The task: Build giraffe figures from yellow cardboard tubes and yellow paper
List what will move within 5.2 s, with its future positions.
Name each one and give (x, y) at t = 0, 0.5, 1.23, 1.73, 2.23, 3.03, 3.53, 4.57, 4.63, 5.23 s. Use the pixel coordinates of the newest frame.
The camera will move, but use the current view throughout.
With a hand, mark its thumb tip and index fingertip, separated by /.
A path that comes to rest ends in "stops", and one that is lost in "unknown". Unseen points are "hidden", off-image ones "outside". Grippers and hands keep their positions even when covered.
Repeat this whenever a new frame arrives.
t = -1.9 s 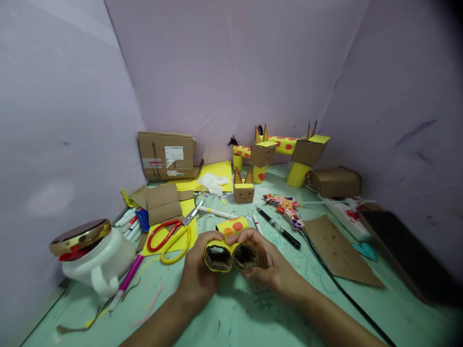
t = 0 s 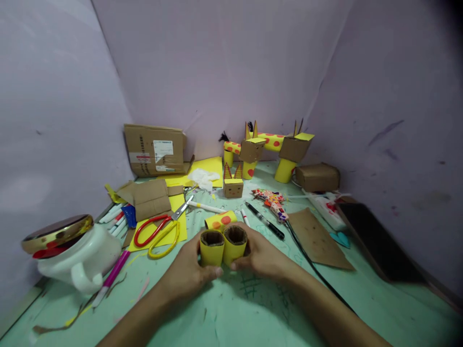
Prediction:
yellow cardboard tube: (212, 248) (211, 243) (209, 240) (211, 243) (215, 247) (216, 243) (216, 243) (206, 233) (207, 236) (214, 249)
yellow cardboard tube: (235, 244) (231, 238) (231, 237) (233, 238) (237, 246) (238, 244) (238, 244) (245, 230) (245, 231) (236, 245)
left hand: (225, 269)/(224, 240) (220, 254)/(220, 243) (209, 233)/(214, 238) (220, 264)/(219, 240) (218, 276)/(225, 242) (217, 264)/(220, 250) (220, 265)/(220, 250) (218, 246)/(212, 244) (221, 252)/(217, 244) (220, 271)/(225, 254)
right hand: (229, 270)/(223, 234) (228, 252)/(217, 240) (228, 229)/(219, 239) (230, 267)/(223, 235) (234, 274)/(224, 232) (239, 266)/(224, 235) (236, 264)/(226, 238) (246, 239)/(237, 220) (244, 243)/(236, 221) (235, 269)/(222, 243)

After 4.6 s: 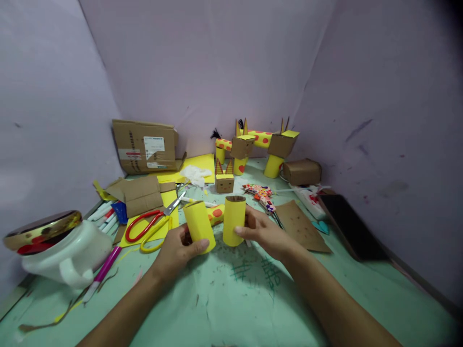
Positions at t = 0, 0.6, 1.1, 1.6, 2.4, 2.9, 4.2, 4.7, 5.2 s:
yellow cardboard tube: (199, 227) (206, 241) (206, 241) (206, 233) (206, 232) (205, 238) (210, 236) (212, 237) (226, 235)
yellow cardboard tube: (234, 221) (226, 236) (227, 237) (225, 232) (226, 230) (224, 230) (229, 234) (221, 217) (209, 233)
left hand: (212, 242)/(208, 236) (212, 260)/(216, 244) (212, 260)/(215, 245) (214, 248)/(211, 225) (216, 244)/(211, 237) (219, 256)/(218, 239) (217, 245)/(216, 237) (215, 242)/(218, 226) (214, 247)/(205, 234)
right hand: (233, 231)/(226, 213) (226, 257)/(214, 235) (226, 257)/(213, 236) (222, 247)/(214, 224) (220, 228)/(210, 226) (216, 257)/(212, 227) (219, 234)/(213, 224) (223, 224)/(211, 217) (214, 241)/(209, 223)

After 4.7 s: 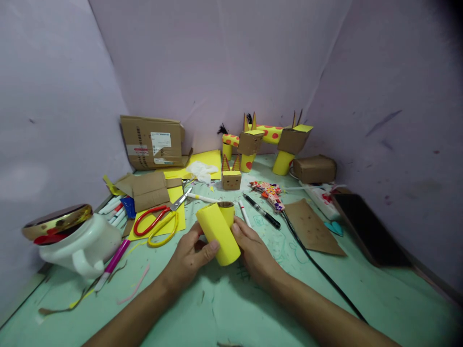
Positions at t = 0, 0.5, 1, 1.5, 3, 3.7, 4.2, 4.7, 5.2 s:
yellow cardboard tube: (218, 234) (233, 233) (233, 223) (236, 229) (233, 231) (235, 228) (235, 228) (235, 229) (234, 231)
yellow cardboard tube: (228, 214) (215, 230) (208, 230) (214, 231) stops
left hand: (222, 240)/(224, 223) (221, 244)/(211, 231) (218, 241)/(210, 218) (218, 247)/(219, 226) (219, 250)/(219, 242) (219, 235)/(221, 234) (222, 244)/(220, 234) (220, 248)/(219, 236) (222, 247)/(220, 238)
right hand: (230, 221)/(218, 214) (221, 239)/(215, 220) (224, 240)/(222, 220) (224, 247)/(225, 219) (232, 249)/(220, 226) (231, 236)/(220, 226) (233, 244)/(222, 222) (232, 248)/(224, 229) (229, 245)/(220, 227)

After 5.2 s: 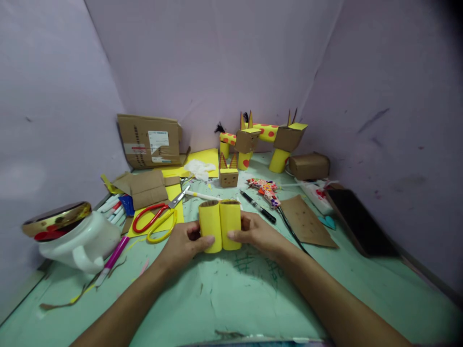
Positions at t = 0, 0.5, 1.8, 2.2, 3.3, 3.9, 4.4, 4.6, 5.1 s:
yellow cardboard tube: (231, 226) (231, 224) (232, 229) (233, 231) (236, 235) (239, 222) (244, 212) (246, 209) (242, 213)
yellow cardboard tube: (211, 227) (210, 227) (209, 231) (211, 235) (212, 240) (219, 242) (201, 223) (184, 214) (184, 219)
left hand: (219, 240)/(217, 233) (214, 228)/(210, 241) (215, 251)/(218, 241) (209, 260)/(216, 238) (213, 254)/(214, 252) (217, 256)/(219, 245) (208, 228)/(203, 221) (194, 218)/(188, 216) (191, 221)/(184, 217)
right hand: (226, 238)/(217, 222) (225, 229)/(218, 228) (227, 249)/(216, 233) (239, 251)/(221, 216) (237, 254)/(225, 235) (233, 237)/(230, 227) (242, 205)/(233, 209) (245, 201)/(235, 205) (241, 204)/(232, 208)

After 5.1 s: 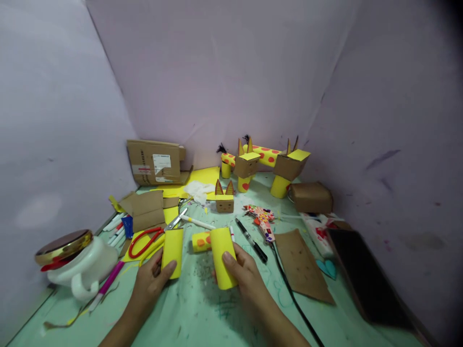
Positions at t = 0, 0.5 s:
yellow cardboard tube: (172, 254) (185, 245)
left hand: (177, 259)/(174, 248) (166, 255)/(163, 247)

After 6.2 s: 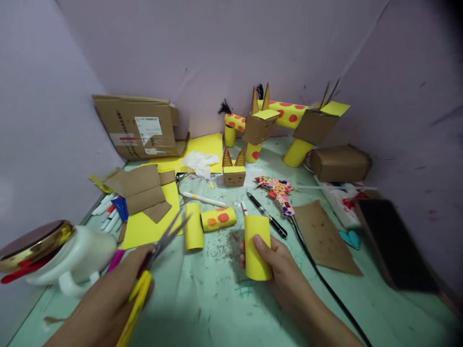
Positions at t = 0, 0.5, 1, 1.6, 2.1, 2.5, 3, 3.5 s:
yellow cardboard tube: (258, 248) (238, 253) (238, 257) (242, 263) (247, 258) (247, 255) (247, 253) (237, 257)
yellow cardboard tube: (194, 227) (194, 227) (214, 262) (218, 268) (221, 267) (222, 262) (222, 258) (211, 260)
scissors with red and yellow handles: (184, 244) (181, 224) (188, 264) (192, 259) (193, 265) (160, 227) stops
right hand: (251, 236)/(244, 244) (234, 266)/(229, 242) (229, 271)/(224, 237) (227, 283)/(224, 241) (227, 287)/(229, 243) (228, 282)/(230, 242) (227, 280)/(228, 243) (219, 293)/(222, 238)

